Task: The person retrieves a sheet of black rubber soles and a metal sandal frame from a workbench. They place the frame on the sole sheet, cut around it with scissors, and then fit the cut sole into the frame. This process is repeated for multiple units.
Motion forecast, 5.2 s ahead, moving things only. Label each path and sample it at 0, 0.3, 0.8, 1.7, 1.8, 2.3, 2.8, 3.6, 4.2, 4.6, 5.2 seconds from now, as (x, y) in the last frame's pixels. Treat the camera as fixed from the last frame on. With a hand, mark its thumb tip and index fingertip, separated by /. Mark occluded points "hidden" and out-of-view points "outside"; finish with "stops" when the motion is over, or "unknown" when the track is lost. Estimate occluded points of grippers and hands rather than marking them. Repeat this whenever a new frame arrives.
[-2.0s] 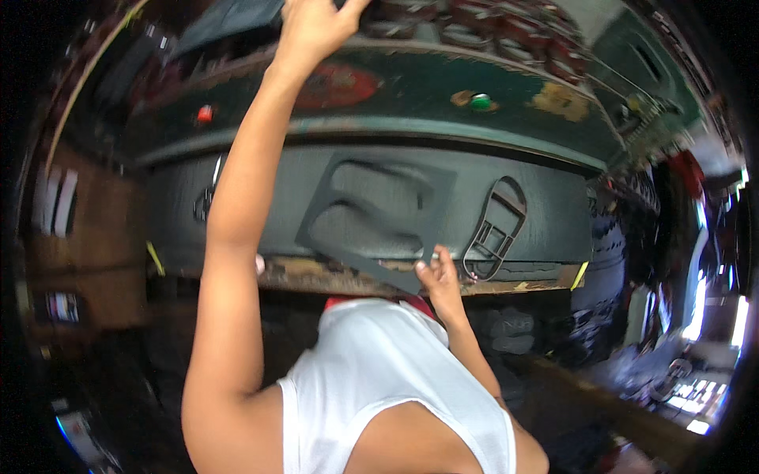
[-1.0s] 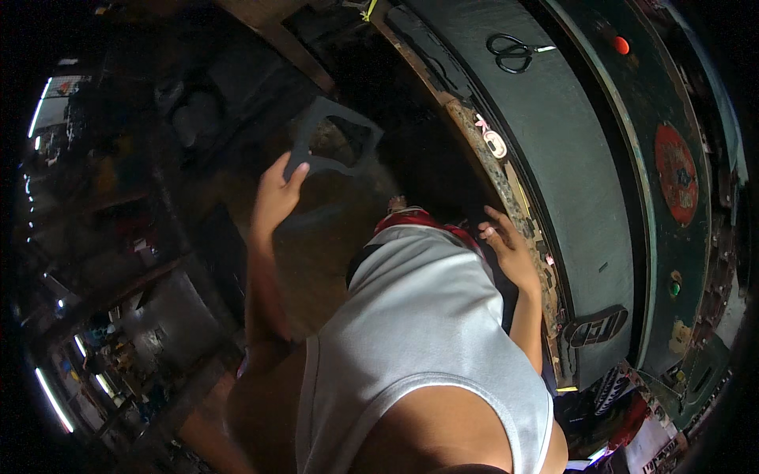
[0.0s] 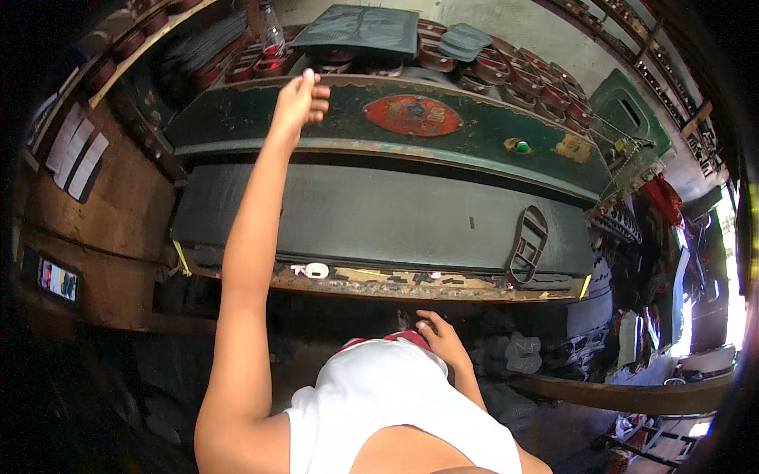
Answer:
dark patterned rubber sole sheet: (359, 28) (361, 27) (328, 24) (425, 232) (443, 237) stops
metal sandal-shaped cutting frame: (528, 246) (528, 246) (528, 246) (543, 237) (549, 246) (487, 213) (451, 203) (440, 215) (437, 222) stops
left hand: (310, 74)/(321, 83) (312, 32)/(306, 49) (239, 30)/(228, 33) (364, 232)/(337, 231) (387, 226)/(365, 220) (392, 208)/(381, 197) (372, 236)/(367, 215) (387, 240)/(383, 210) stops
right hand: (421, 327)/(420, 314) (444, 329)/(447, 316) (473, 285)/(476, 274) (538, 257)/(556, 250) (547, 259)/(566, 251) (502, 250)/(517, 213) (470, 226)/(469, 193) (475, 243)/(486, 219) stops

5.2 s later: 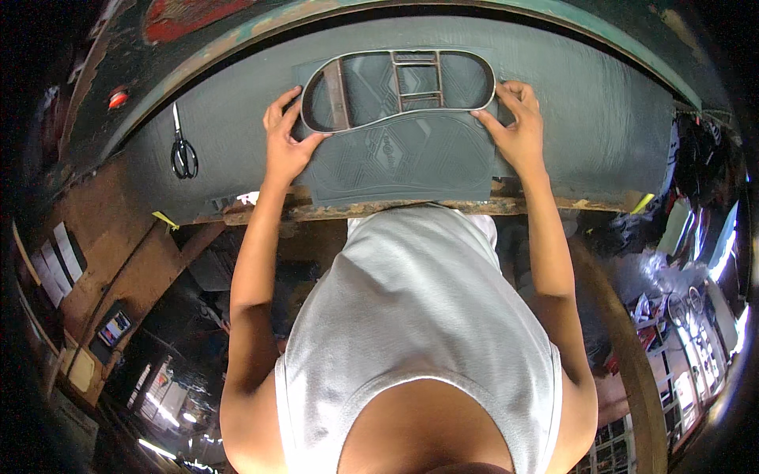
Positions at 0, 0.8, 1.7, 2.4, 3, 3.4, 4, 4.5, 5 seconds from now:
dark patterned rubber sole sheet: (397, 130) (365, 166) stops
sliding press table with grey mat: (397, 118) (397, 118) (397, 118) (397, 118) (311, 117) (340, 122) (364, 80) (365, 65) (349, 155)
left hand: (324, 134)/(309, 97) (153, 101)/(131, 102) (116, 142)/(97, 168) (215, 176)/(219, 167) (245, 169)/(247, 166) (239, 173)/(244, 169) (261, 149)/(255, 144) (260, 144)/(251, 140) (254, 197)/(253, 191)

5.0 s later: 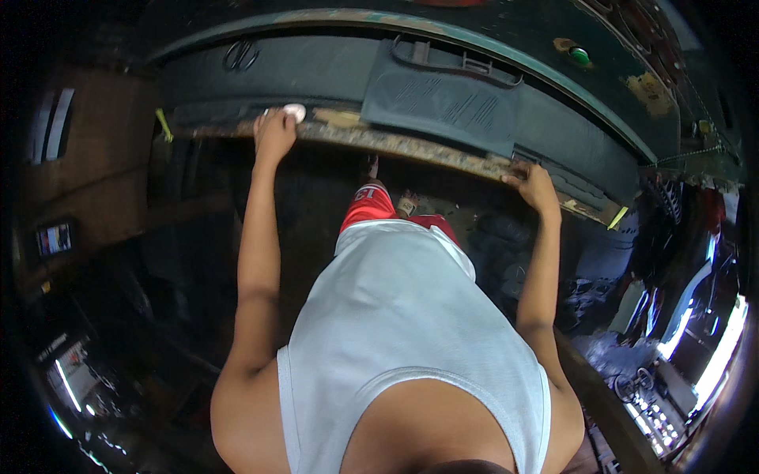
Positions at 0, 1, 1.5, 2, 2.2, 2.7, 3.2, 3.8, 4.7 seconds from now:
dark patterned rubber sole sheet: (441, 97) (441, 97) (441, 97) (441, 97) (441, 97) (435, 136) (433, 128) (402, 173) (396, 169)
metal sandal-shaped cutting frame: (457, 62) (451, 113) (457, 141) (575, 185) (562, 179) stops
black-handled scissors: (242, 55) (242, 55) (242, 55) (242, 55) (242, 55) (242, 55) (233, 75) (275, 87) (378, 157)
dark rubber sandal sole: hidden (428, 117) (411, 142) (414, 85) outside hidden hidden hidden hidden
sliding press table with grey mat: (397, 104) (403, 122) stops
left hand: (291, 114)/(287, 115) (349, 111)/(371, 123) (393, 166)/(392, 137) (349, 121)/(344, 99) (369, 25)/(364, 6) unknown
right hand: (505, 176)/(516, 169) (486, 119)/(448, 105) (439, 168)/(446, 127) (562, 202)/(578, 193) (542, 194)/(557, 186) (458, 160)/(475, 121) (433, 165)/(444, 157) (432, 149)/(460, 136) (418, 124)/(433, 110)

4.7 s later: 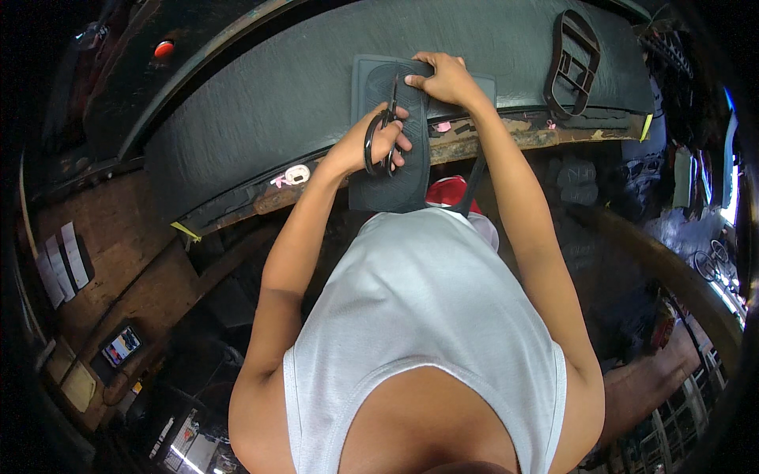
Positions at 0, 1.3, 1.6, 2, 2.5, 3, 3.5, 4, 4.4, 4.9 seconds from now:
dark patterned rubber sole sheet: (409, 133) (413, 126) (407, 132) (365, 93) (364, 121) (358, 131) (361, 133) (364, 141) (365, 136) (442, 24)
black-handled scissors: (384, 130) (383, 123) (313, 165) (246, 195) (340, 153) (377, 130) (378, 127) (372, 119) (362, 123) (242, 129)
left hand: (401, 123)/(406, 117) (409, 111)/(411, 112) (333, 142)/(340, 136) (255, 170)/(267, 153) (356, 134)/(363, 124) (397, 117)/(400, 115) (398, 119)/(401, 118) (391, 104)/(403, 110) (388, 112)/(398, 114) (251, 136)/(235, 130)
right hand: (406, 80)/(413, 60) (410, 78)/(416, 61) (410, 74)/(420, 56) (437, 153)/(444, 131) (395, 59)/(404, 27) (394, 85)/(397, 63) (395, 84)/(401, 64) (396, 80)/(397, 66) (396, 79)/(399, 63) (531, 111)/(533, 74)

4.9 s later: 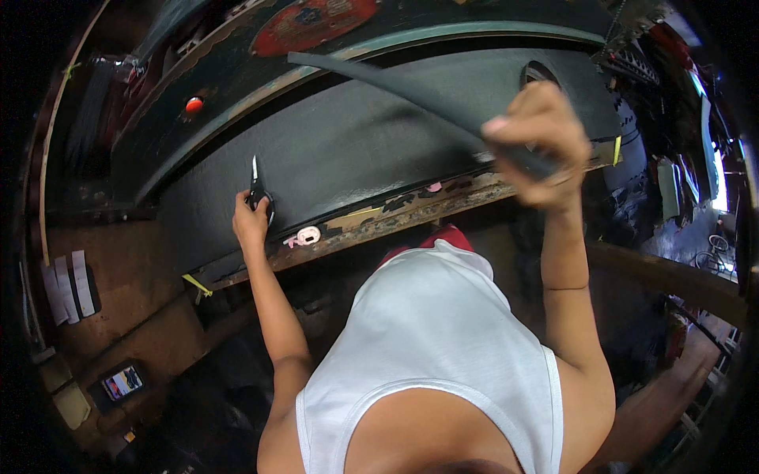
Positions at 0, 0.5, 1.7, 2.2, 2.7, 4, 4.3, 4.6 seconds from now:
dark patterned rubber sole sheet: (421, 101) (421, 128) (427, 117) (430, 124) stops
metal sandal-shaped cutting frame: (537, 78) (537, 78) (458, 111) (459, 117) (456, 121) (436, 139) stops
left hand: (264, 200)/(249, 193) (370, 198)/(345, 160) (393, 192)/(384, 164) (380, 186)/(370, 180) (379, 189)/(369, 183) (398, 185)/(374, 175) (393, 187)/(372, 160) (386, 191)/(368, 169)
right hand: (495, 158)/(487, 127) (418, 148)/(425, 116) (465, 157)/(449, 138) (478, 174)/(501, 128) (477, 172)/(500, 132) (490, 169)/(509, 130) (492, 164)/(507, 134) (489, 163)/(503, 137)

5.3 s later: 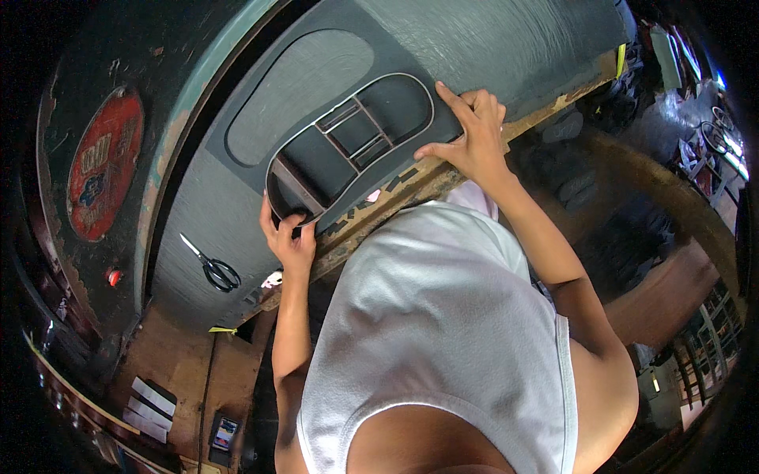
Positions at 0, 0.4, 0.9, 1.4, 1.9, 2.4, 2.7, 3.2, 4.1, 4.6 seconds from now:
dark patterned rubber sole sheet: (332, 124) (329, 123) (329, 123) (325, 122) (317, 116) (318, 123) (321, 123) (324, 119) (332, 124) (333, 216)
metal sandal-shaped cutting frame: (347, 142) (347, 141) (345, 141) (346, 140) (342, 139) (339, 141) (344, 145) (344, 149) (347, 148) (335, 211)
left hand: (311, 212)/(300, 217) (311, 215)/(301, 218) (312, 213)/(301, 218) (315, 213)/(282, 205) (325, 204)/(295, 204) (322, 210)/(279, 200) (320, 208)/(287, 194) (317, 215)/(290, 200) (310, 216)/(285, 203) (157, 350)/(145, 346)
right hand: (419, 160)/(438, 85) (418, 158)/(435, 86) (418, 157)/(435, 83) (420, 154)/(438, 82) (436, 131)/(451, 69) (431, 138)/(448, 73) (427, 148)/(439, 86) (424, 155)/(434, 88) (422, 149)/(436, 84) unknown

